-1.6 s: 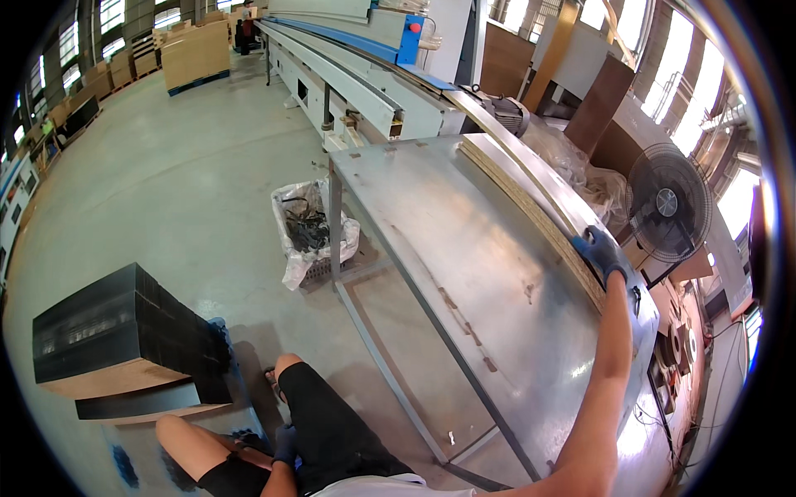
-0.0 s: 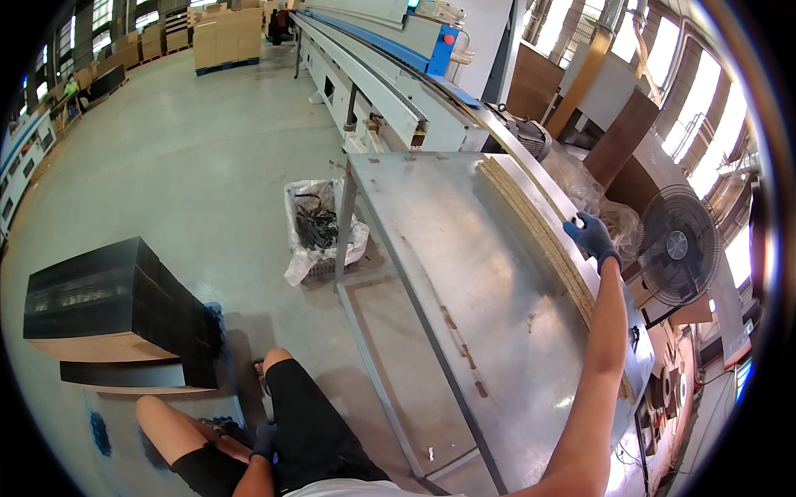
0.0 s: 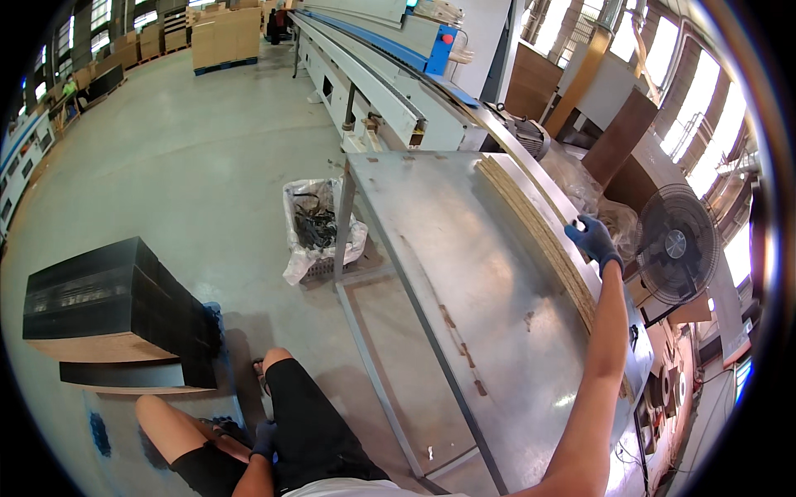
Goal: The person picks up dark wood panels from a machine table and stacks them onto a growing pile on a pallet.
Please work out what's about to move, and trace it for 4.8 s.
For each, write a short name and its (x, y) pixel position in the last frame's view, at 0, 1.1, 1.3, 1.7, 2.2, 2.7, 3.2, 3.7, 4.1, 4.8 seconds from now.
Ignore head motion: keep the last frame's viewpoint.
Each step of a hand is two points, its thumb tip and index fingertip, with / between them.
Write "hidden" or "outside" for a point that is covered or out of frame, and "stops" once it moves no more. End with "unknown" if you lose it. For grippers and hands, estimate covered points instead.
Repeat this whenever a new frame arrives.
bundle of dark wood panels: (562, 248) (577, 249) (576, 247) (570, 235) (562, 263) (436, 344) (419, 352) (424, 364) (468, 357) (477, 365)
left hand: (279, 419)/(279, 421) (282, 415)/(278, 419) (283, 415)/(278, 418) (273, 421)/(271, 424) (262, 397)/(263, 400) (290, 244)/(306, 257) (318, 272)/(321, 280) (319, 319)/(311, 250) (359, 332)/(340, 244) (382, 344)/(370, 262)
right hand: (569, 229)/(578, 220) (605, 267)/(609, 266) (584, 232)/(587, 240) (567, 219)/(573, 233) (560, 252)/(561, 269) (511, 355)/(513, 353) (531, 373)/(524, 355) (536, 422)/(554, 359) (530, 431)/(566, 377) (538, 429)/(571, 373)

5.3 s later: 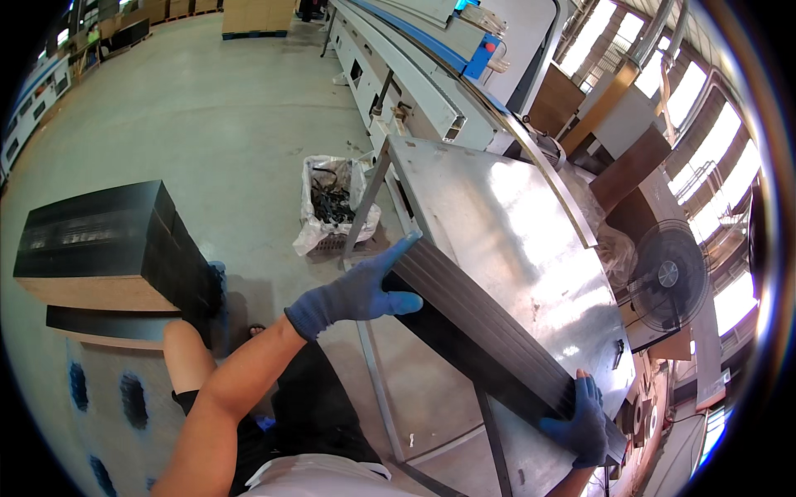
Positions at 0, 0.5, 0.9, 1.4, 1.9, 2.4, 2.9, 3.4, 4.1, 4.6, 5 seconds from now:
bundle of dark wood panels: (498, 342) (499, 342) (475, 347) (463, 380) (343, 348) (137, 320) (117, 358) (160, 356) (172, 348) (161, 332) (159, 324)
left hand: (417, 307)/(416, 234) (419, 302)/(416, 232) (370, 294)/(370, 236) (400, 386)/(417, 355) (374, 386)/(382, 353) (247, 349)/(229, 296) (135, 384)/(135, 355) (156, 370)/(158, 359) (162, 352)/(173, 353) (145, 328)/(160, 343) (153, 322)/(168, 339)
right hand: (550, 422)/(584, 371) (549, 416)/(578, 377) (534, 420)/(563, 379) (491, 418)/(523, 372) (445, 424)/(466, 371) (211, 372)/(189, 304) (113, 386)/(108, 341) (167, 365)/(178, 345) (302, 337)/(303, 337) (269, 306)/(271, 304) (281, 311)/(286, 314)

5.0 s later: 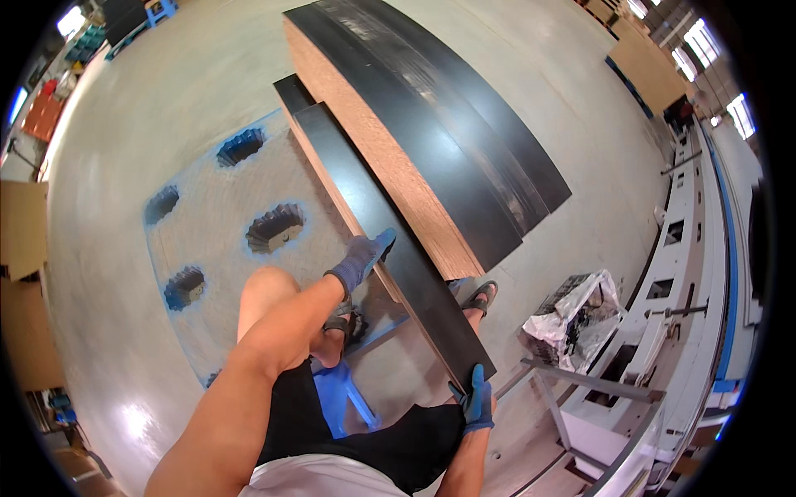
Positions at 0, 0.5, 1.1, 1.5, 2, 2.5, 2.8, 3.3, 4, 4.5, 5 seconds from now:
bundle of dark wood panels: (392, 236) (380, 212) (360, 197) (352, 187) (356, 188) (358, 182) (356, 180) (350, 171) stops
left hand: (392, 230)/(382, 254) (383, 205)/(365, 220) (377, 205)/(361, 222) (374, 203)/(363, 224) (376, 205)/(356, 223) (381, 199)/(368, 220) (383, 207)/(375, 217) (405, 314)/(394, 303) (386, 354)/(380, 350) stops
right hand: (480, 367)/(474, 363) (459, 333)/(458, 327) (431, 287)/(428, 284) (419, 274)/(419, 274) (420, 270)/(411, 284) (414, 326)/(409, 332) (400, 376)/(392, 372) (460, 380)/(454, 376) (598, 448)/(604, 447) (575, 451)/(580, 452) (576, 450)/(580, 451)

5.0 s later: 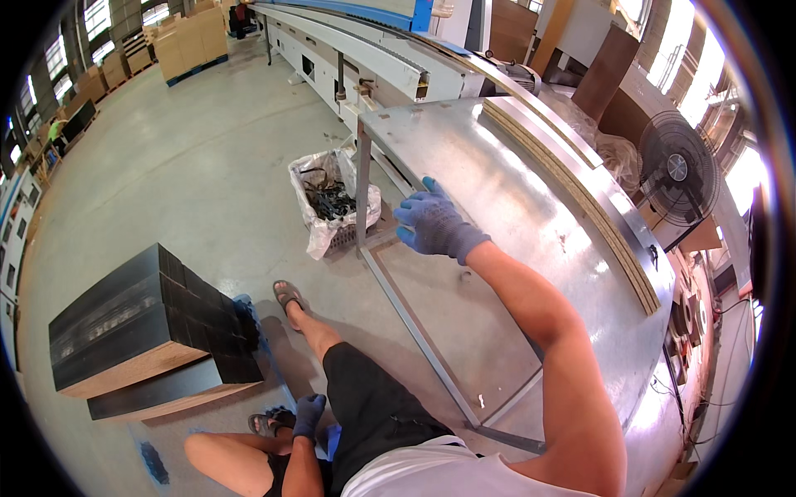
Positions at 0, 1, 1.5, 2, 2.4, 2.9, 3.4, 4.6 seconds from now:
right hand: (405, 229)/(409, 222) (405, 230)/(409, 221) (407, 230)/(407, 220) (406, 230)/(410, 221) (405, 230)/(407, 219) (422, 208)/(421, 199) (577, 171)/(582, 166) (632, 241)/(638, 235)

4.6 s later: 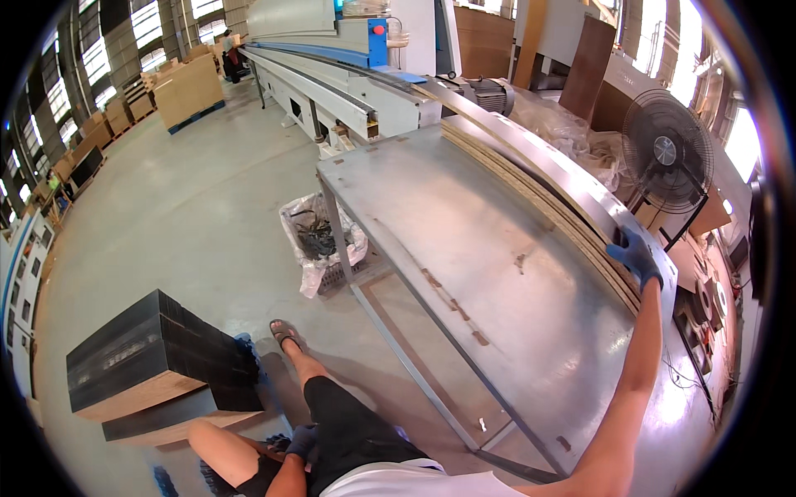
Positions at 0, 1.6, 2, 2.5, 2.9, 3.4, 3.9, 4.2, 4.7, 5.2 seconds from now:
bundle of dark wood panels: (566, 211) (553, 189) (537, 217) (443, 310) (440, 320) (457, 336) (475, 336) (470, 333) stops
left hand: (321, 424)/(319, 425) (326, 434)/(322, 438) (309, 409)/(311, 412) (273, 252)/(300, 261) (291, 251)/(314, 261) (276, 297)/(297, 269) (339, 325)/(340, 258) (351, 331)/(346, 269) (352, 329)/(345, 266) (359, 323)/(344, 255)
right hand: (613, 247)/(620, 239) (544, 162)/(553, 174) (541, 194)/(554, 212) (504, 283)/(520, 303) (500, 298)/(507, 308) (516, 360)/(513, 320) (549, 385)/(566, 327) (550, 386)/(569, 322) (558, 387)/(574, 313) (557, 378)/(570, 323)

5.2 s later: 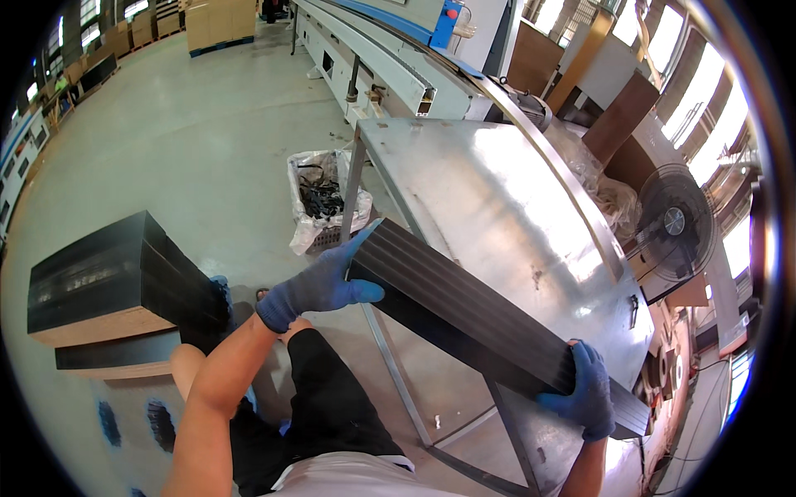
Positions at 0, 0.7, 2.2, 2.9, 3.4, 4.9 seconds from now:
bundle of dark wood panels: (495, 331) (392, 330) (159, 381) (182, 369) (166, 340) (161, 340)
left hand: (380, 299)/(380, 222) (366, 365)/(369, 326) (175, 393)/(170, 380) (179, 377)/(188, 383) (158, 339)/(171, 353) (140, 343)/(152, 354)
right hand: (549, 393)/(573, 346) (469, 386)/(485, 328) (151, 380)/(162, 369) (301, 349)/(301, 348) (265, 293)/(266, 291) (275, 300)/(285, 310)

